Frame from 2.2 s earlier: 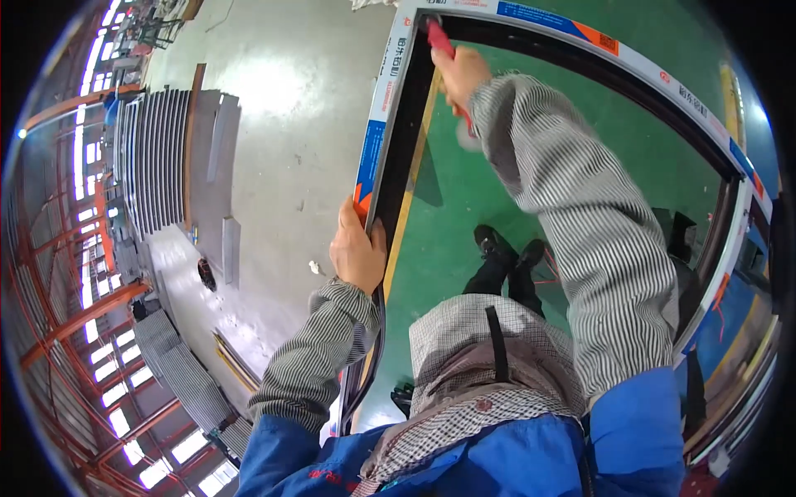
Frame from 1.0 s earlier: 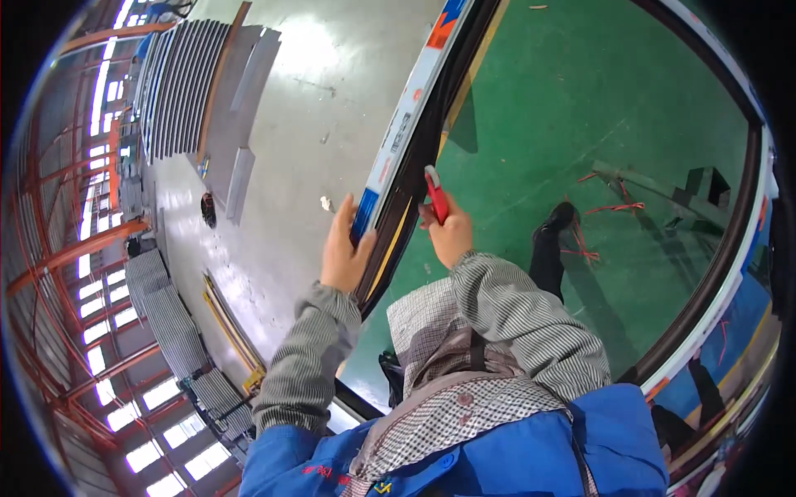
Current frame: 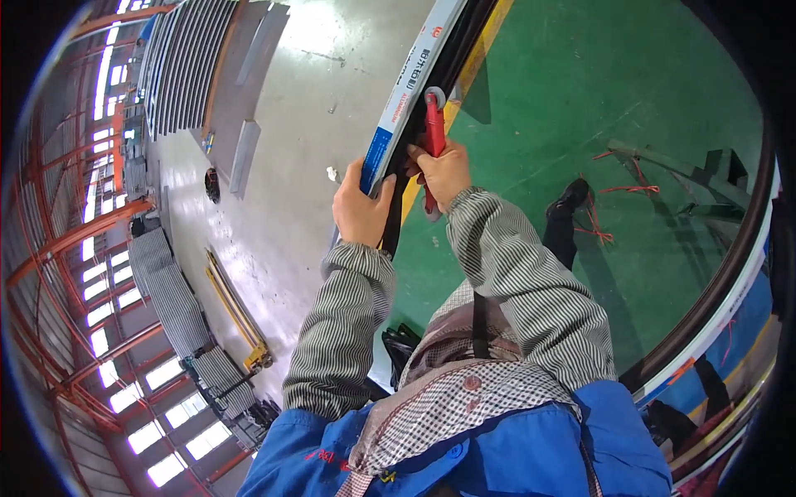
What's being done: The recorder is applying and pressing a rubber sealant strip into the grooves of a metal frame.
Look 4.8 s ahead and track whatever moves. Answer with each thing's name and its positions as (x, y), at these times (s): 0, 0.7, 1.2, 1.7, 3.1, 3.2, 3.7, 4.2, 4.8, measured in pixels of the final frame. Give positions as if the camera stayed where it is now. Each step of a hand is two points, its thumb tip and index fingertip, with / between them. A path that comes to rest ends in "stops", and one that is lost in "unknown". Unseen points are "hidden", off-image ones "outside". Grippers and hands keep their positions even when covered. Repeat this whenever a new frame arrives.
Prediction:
red-handled seal roller: (435, 143) (422, 163) (423, 168) (428, 166) (472, 150) (481, 94) (468, 63) (484, 91) (446, 98)
black rubber seal strip: (402, 162) (391, 208) (379, 224) (381, 224) (401, 162) (411, 145) (434, 91) (434, 104) (434, 104)
left hand: (390, 178)/(366, 162) (382, 269)/(364, 247) (370, 269)/(362, 262) (376, 268)/(368, 261) (385, 193)/(350, 149) (398, 176)/(358, 129) (413, 101)/(388, 68) (426, 88)/(395, 42) (445, 26)/(411, 1)
right hand: (409, 147)/(414, 150) (407, 172)/(417, 168) (401, 176)/(407, 174) (398, 173)/(407, 173) (446, 146)/(449, 137) (453, 91)/(463, 82) (439, 70)/(447, 63) (475, 73)/(467, 80) (444, 87)/(443, 94)

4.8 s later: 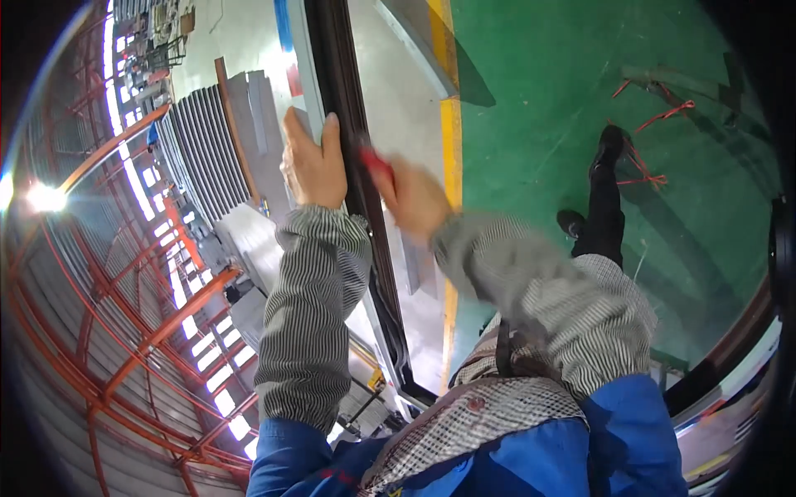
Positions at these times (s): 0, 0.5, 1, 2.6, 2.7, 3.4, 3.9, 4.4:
red-handled seal roller: (386, 178) (363, 88) (377, 119) (400, 123) (400, 103) outside (433, 262) (488, 251)
left hand: (331, 117)/(290, 109) (327, 117)/(291, 110) (332, 103)/(296, 95) (333, 201)/(346, 188) (336, 196)/(350, 186) (356, 207)/(337, 183) (366, 205)/(328, 180) (394, 278)/(368, 270)
right hand: (374, 173)/(383, 170) (343, 89)/(360, 95) (362, 121)/(374, 134) (364, 114)/(388, 120) (363, 81)/(388, 91) outside (411, 250)/(416, 240) (472, 250)/(492, 259)

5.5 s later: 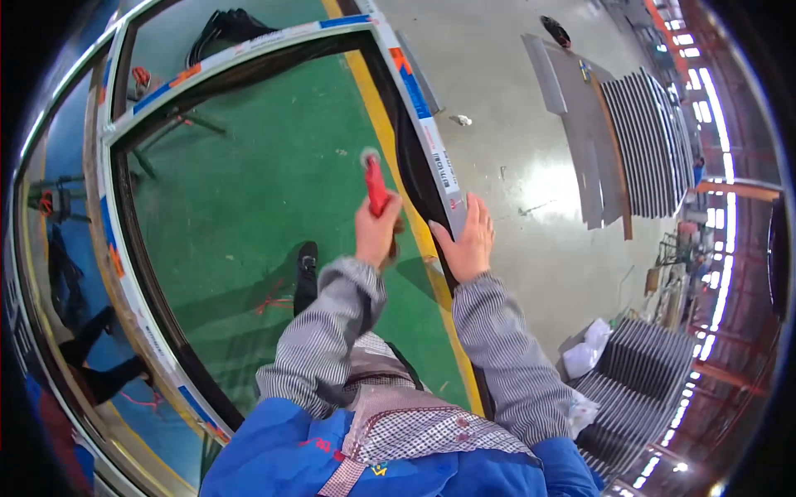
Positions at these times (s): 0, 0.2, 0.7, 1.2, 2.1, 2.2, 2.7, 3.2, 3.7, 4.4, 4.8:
red-handled seal roller: (378, 199) (397, 173) (416, 156) (420, 158) (427, 157) (428, 161) (402, 127) (401, 128) (405, 142) (426, 220) (419, 182)
black rubber seal strip: (418, 180) (418, 180) (428, 182) (428, 186) (425, 174) (423, 172) (415, 145) (412, 143) (410, 135) (414, 141) (414, 141)
left hand: (409, 203)/(407, 205) (412, 175)/(402, 172) (429, 170)/(421, 163) (433, 173)/(425, 166) (433, 174)/(424, 165) (430, 172)/(422, 166) (417, 137)/(407, 133) (419, 140)/(410, 137) (420, 150)/(417, 142) (428, 221)/(425, 227) (422, 189)/(417, 196)
right hand: (441, 226)/(476, 197) (435, 213)/(469, 187) (443, 204)/(467, 192) (447, 199)/(467, 195) (437, 188)/(464, 163) (436, 184)/(463, 167) (430, 156)/(454, 135) (431, 146)/(452, 138) (425, 130)/(450, 124) (426, 114)/(443, 109) (427, 112)/(442, 106)

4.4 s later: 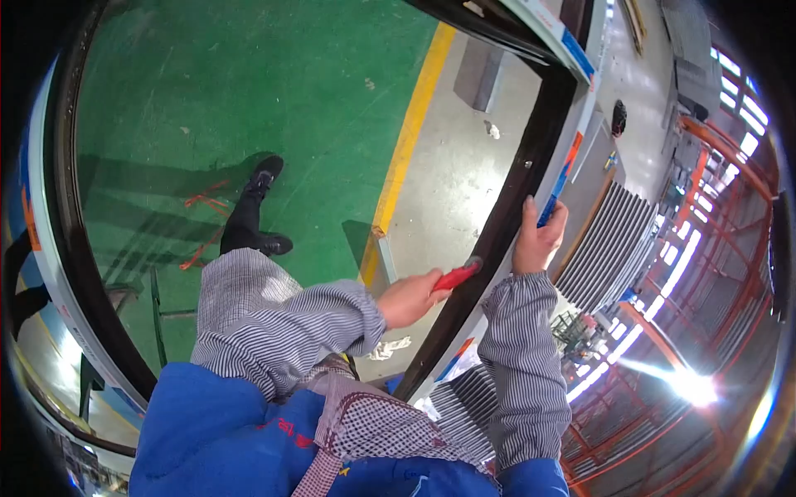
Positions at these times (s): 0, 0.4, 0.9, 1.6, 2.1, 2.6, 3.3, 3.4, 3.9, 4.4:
red-handled seal roller: (445, 282) (468, 247) (487, 209) (499, 176) (413, 346) (407, 356) (430, 329) (451, 288) (435, 292) (430, 311)
left hand: (449, 289)/(438, 283) (468, 261)/(453, 255) (491, 219)/(473, 219) (514, 162)/(497, 165) (421, 343)/(413, 335) (411, 359)/(405, 350) (435, 334)/(423, 326) (450, 310)/(439, 301) (436, 314)/(423, 305) (432, 324)/(420, 313)
right hand: (530, 199)/(543, 203) (532, 199)/(545, 200) (533, 200)/(544, 200) (560, 211)/(542, 205) (567, 189)/(550, 184) (479, 320)/(466, 311) stops

